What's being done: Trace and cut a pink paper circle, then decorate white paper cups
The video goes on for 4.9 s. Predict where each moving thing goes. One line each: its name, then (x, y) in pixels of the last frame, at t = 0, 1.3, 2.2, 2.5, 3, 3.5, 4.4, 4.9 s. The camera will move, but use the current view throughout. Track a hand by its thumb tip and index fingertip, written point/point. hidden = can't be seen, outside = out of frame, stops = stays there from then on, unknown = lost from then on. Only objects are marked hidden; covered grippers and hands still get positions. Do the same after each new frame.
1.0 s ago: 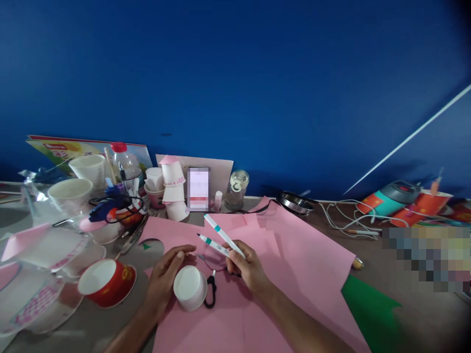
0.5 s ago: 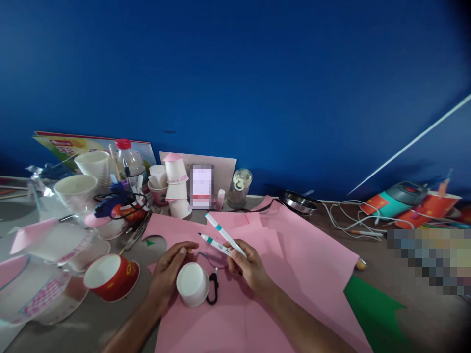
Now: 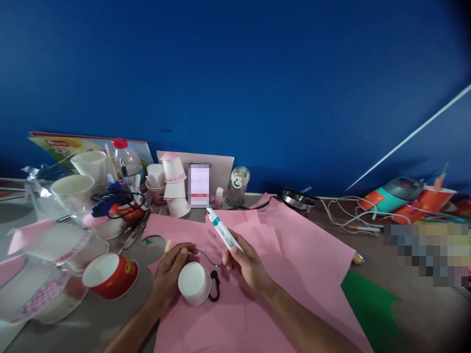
white paper cup: (194, 283) (205, 268) (211, 292) (214, 297) (214, 297) (213, 319) (208, 277) (208, 278)
white marker with teal band and dark tip: (224, 236) (218, 242) (200, 253) (205, 254) (207, 256) (223, 267) (242, 288) (241, 293)
white marker with teal band and pale tip: (224, 230) (221, 240) (211, 241) (224, 232) (219, 237) stops
left hand: (191, 246)/(195, 248) (212, 274)/(203, 244) (207, 297)/(218, 262) (210, 305)/(220, 272) (210, 309)/(220, 278) (205, 332)/(230, 281) (205, 278)/(214, 247) (204, 280)/(214, 250)
right hand: (231, 245)/(221, 234) (229, 254)/(222, 254) (223, 253)/(215, 257) (233, 244)/(225, 243) (226, 256)/(221, 238) (216, 275)/(210, 264) (231, 283)/(223, 271) (232, 291)/(220, 274)

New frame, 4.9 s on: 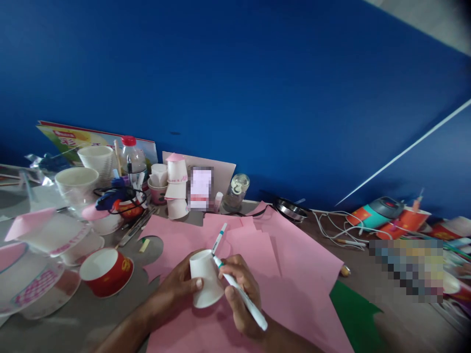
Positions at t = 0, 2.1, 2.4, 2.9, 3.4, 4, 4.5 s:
white paper cup: (206, 278) (204, 260) (204, 264) stops
left hand: (203, 280)/(212, 251) (203, 268)/(213, 252) (209, 273)/(212, 255) (211, 275)/(211, 256) (213, 276)/(210, 260) stops
right hand: (231, 291)/(220, 274) (227, 294)/(219, 268) (225, 290)/(218, 268) (221, 285)/(213, 269) (220, 284)/(212, 269) (223, 284)/(215, 272) (223, 281)/(215, 270)

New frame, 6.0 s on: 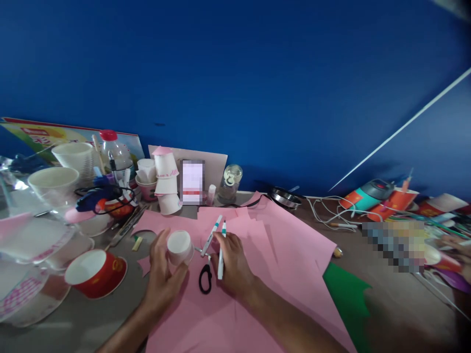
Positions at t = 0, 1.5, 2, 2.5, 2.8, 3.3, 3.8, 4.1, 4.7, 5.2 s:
white paper cup: (180, 248) (193, 247) stops
white marker with teal band and dark tip: (222, 251) (227, 247) (226, 246) (236, 248) (229, 284) (215, 301) (214, 300) (215, 297) (213, 301) (227, 263)
pale yellow marker cap: (137, 243) hidden hidden (163, 237) (168, 241) (185, 254) (185, 256) (192, 257) (192, 266) (221, 224)
left hand: (183, 257)/(171, 231) (154, 244)/(153, 231) (156, 241)/(151, 238) (164, 233)/(163, 228) (167, 239)/(166, 234) (182, 252)/(184, 246) (184, 253)/(185, 248) (190, 260)/(192, 246) (198, 283)/(192, 255) (171, 253)/(176, 241)
right hand: (216, 257)/(210, 237) (222, 249)/(218, 230) (220, 250)/(217, 230) (226, 246)/(227, 227) (220, 289)/(210, 266) (211, 325)/(195, 293) (206, 316)/(194, 290) (208, 306)/(196, 285) (203, 303)/(191, 295) (219, 259)/(215, 241)

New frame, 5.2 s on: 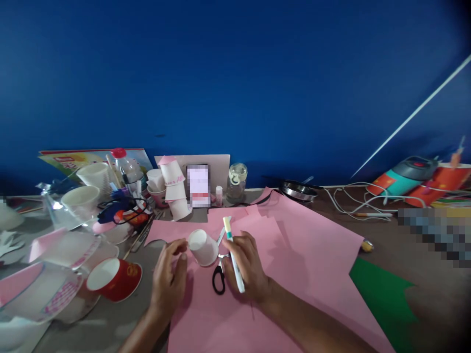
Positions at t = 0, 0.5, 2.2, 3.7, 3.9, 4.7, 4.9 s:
white marker with teal band and dark tip: (235, 263) (227, 239) stops
white marker with pink band: hidden hidden (170, 219) (214, 290) (213, 292) (236, 267) (230, 272)
left hand: (183, 255)/(186, 244) (174, 237)/(176, 227) (178, 231)/(179, 226) (219, 279)/(229, 284) (220, 279)/(222, 291) (209, 254)/(190, 234) (204, 252)/(197, 240)
right hand: (229, 259)/(222, 242) (239, 246)/(234, 220) (236, 254)/(230, 238) (237, 256)/(225, 242) (219, 286)/(203, 273) (224, 278)/(227, 243) (217, 284)/(217, 248)

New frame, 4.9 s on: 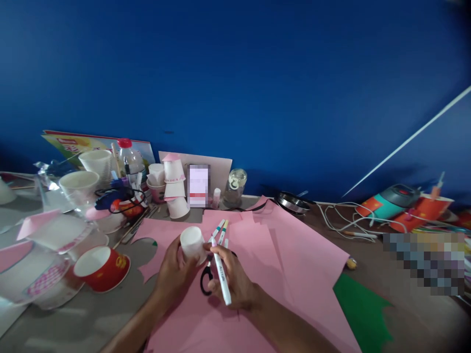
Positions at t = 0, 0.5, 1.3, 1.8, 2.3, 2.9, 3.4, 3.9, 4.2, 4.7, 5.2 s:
white paper cup: (194, 245) (198, 253) stops
white marker with pink band: (222, 273) (228, 291) (220, 289) (219, 287) (221, 286) (223, 285) (226, 281) (226, 281) (226, 284) (219, 290) (221, 288)
left hand: (197, 250)/(190, 238) (201, 254)/(202, 242) (203, 261)/(199, 241) (204, 262)/(198, 241) (204, 262)/(198, 241) (204, 261)/(198, 241) (201, 259)/(201, 241) stops
right hand: (207, 283)/(211, 247) (220, 322)/(213, 272) (211, 287)/(205, 262) (210, 284)/(203, 262) unknown

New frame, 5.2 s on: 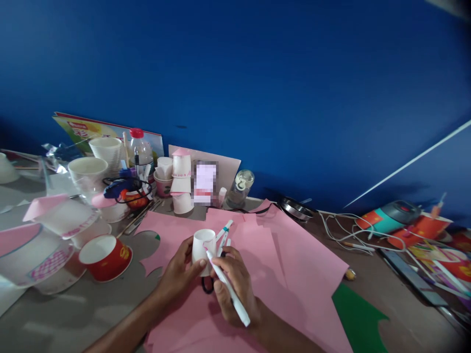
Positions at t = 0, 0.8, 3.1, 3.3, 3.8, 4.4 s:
left hand: (205, 256)/(203, 238) (206, 257)/(203, 238) (212, 260)/(207, 247) stops

